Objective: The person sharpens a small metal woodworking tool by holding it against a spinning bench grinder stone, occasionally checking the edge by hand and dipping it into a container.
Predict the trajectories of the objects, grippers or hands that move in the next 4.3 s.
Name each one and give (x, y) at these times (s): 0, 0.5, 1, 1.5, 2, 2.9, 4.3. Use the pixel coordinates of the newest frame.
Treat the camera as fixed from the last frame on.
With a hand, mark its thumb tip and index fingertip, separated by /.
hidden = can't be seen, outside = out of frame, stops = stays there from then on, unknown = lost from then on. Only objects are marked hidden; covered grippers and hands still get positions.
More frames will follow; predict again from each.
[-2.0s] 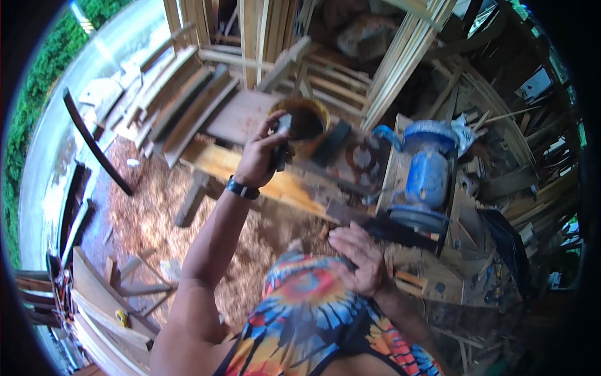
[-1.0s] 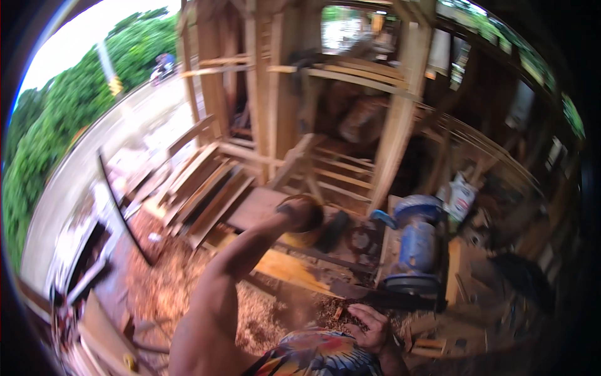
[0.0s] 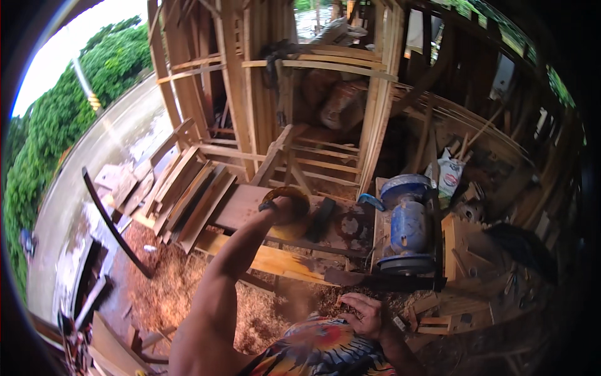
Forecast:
left hand: (295, 213)/(297, 206) (296, 212)/(296, 207) (284, 214)/(283, 208) (283, 211)/(285, 206) (282, 212)/(284, 208) (290, 206)/(296, 198) (277, 193)/(278, 183)

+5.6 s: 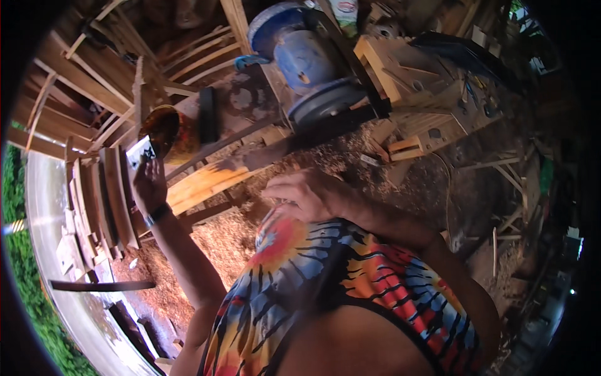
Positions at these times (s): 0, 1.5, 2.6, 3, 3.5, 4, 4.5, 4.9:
metal planer blade in dark holder: (142, 154) (362, 155) (343, 131) (340, 125) (338, 121) stops
left hand: (149, 161)/(150, 153) (361, 163)/(338, 156) (334, 142)/(321, 140) (328, 136)/(321, 139) (323, 131)/(317, 131) (324, 128)/(320, 133) stops
right hand: (279, 211)/(266, 192) (377, 155)/(385, 145) (357, 136)/(369, 129) (354, 129)/(365, 124) (353, 125)/(362, 120) stops

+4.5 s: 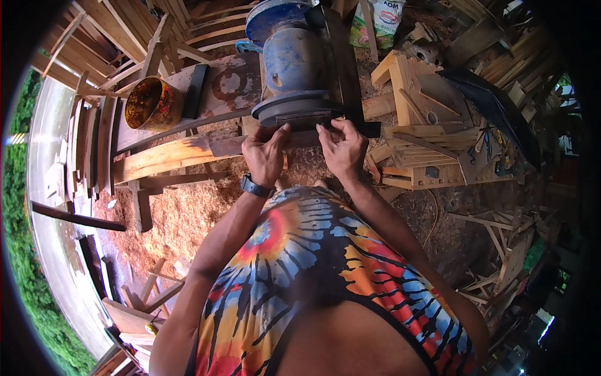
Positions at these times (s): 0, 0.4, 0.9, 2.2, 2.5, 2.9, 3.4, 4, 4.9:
metal planer blade in dark holder: (303, 118) (303, 118) (301, 119) (288, 123) (283, 123) (277, 124) (271, 124) (297, 122) (314, 118)
left hand: (285, 126)/(281, 131) (285, 124)/(282, 131) (282, 126)/(279, 131) (265, 127)/(265, 134) (262, 128)/(261, 137) (254, 128)/(257, 137) (248, 130)/(251, 135) (276, 123)/(276, 133) (293, 122)/(290, 133)
right hand: (320, 127)/(332, 125) (321, 127)/(332, 124) (319, 125)/(330, 124) (304, 127)/(316, 125) (299, 127)/(311, 126) (294, 129)/(303, 127) (287, 130)/(297, 129) (315, 126)/(325, 126) (331, 125)/(340, 125)

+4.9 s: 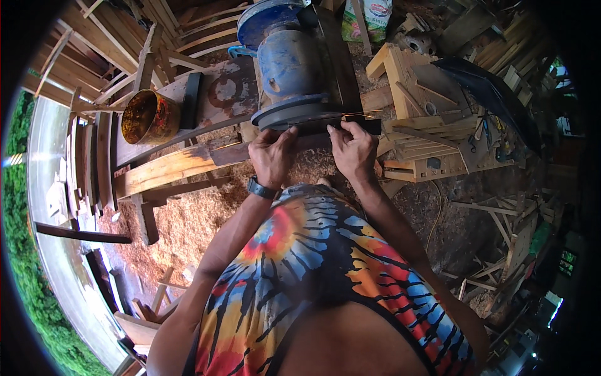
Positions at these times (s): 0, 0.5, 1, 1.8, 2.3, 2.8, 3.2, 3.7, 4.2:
metal planer blade in dark holder: (314, 121) (303, 122) (292, 125) (278, 127) (272, 129) (284, 126) (302, 124) (312, 122) (314, 121)
left hand: (293, 127)/(291, 138) (281, 130)/(281, 138) (272, 132)/(271, 141) (254, 134)/(258, 142) (246, 136)/(250, 144) (259, 134)/(262, 141) (279, 130)/(278, 137) (289, 128)/(289, 139) (294, 129)/(292, 138)
right hand: (331, 126)/(341, 126) (321, 129)/(333, 127) (312, 131)/(323, 127) (294, 135)/(306, 136) (289, 136)/(300, 138) (304, 134)/(315, 137) (320, 129)/(330, 126) (329, 128)/(339, 126) (332, 127)/(343, 126)

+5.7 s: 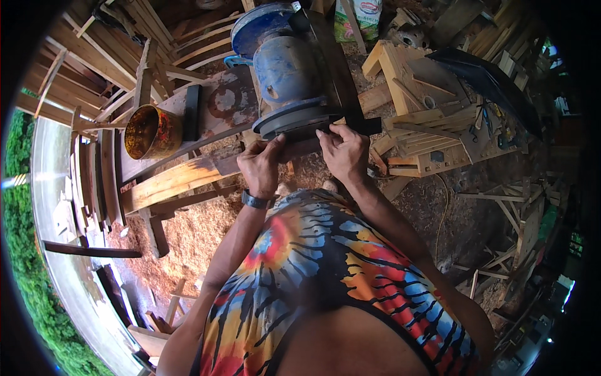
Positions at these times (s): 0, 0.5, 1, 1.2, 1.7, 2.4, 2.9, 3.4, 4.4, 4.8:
metal planer blade in dark holder: (301, 127) (292, 129) (284, 132) (280, 133) (272, 136) (276, 134) (297, 128) (305, 127) (308, 126) (299, 128)
left hand: (279, 137)/(279, 146) (272, 139)/(271, 145) (263, 141)/(263, 152) (260, 142)/(261, 152) (248, 145)/(251, 150) (252, 143)/(255, 151) (276, 137)/(276, 146) (284, 136)/(284, 144) (287, 135)/(287, 145) (277, 137)/(278, 145)
right hand: (321, 132)/(331, 130) (312, 133)/(323, 130) (304, 135)/(314, 133) (302, 137)/(311, 135) (293, 140)/(302, 138) (295, 139)/(307, 140) (316, 133)/(325, 131) (324, 132)/(333, 129) (328, 131)/(337, 128) (319, 133)/(329, 129)

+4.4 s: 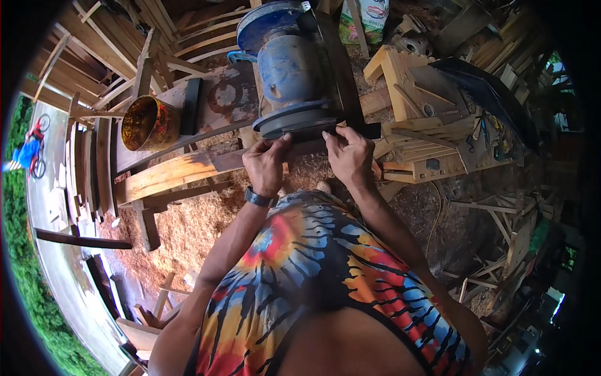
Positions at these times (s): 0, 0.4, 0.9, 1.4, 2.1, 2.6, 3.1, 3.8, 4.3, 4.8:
metal planer blade in dark holder: (308, 127) (299, 128) (288, 131) (278, 133) (272, 135) (267, 136) (286, 131) (307, 127) (314, 126) (309, 127)
left hand: (287, 135)/(286, 145) (277, 137)/(277, 144) (266, 139)/(268, 147) (255, 142)/(258, 148) (246, 143)/(252, 149) (241, 144)/(247, 150) (260, 140)/(263, 148) (284, 135)/(285, 145) (293, 133)/(293, 145) (286, 134)/(285, 143)
right hand: (327, 133)/(337, 132) (319, 135)/(329, 132) (310, 136)/(320, 133) (298, 139)/(310, 134) (290, 141)/(301, 140) (287, 142)/(297, 141) (307, 137)/(317, 134) (326, 134)/(336, 132) (335, 131)/(342, 128) (327, 132)/(338, 131)

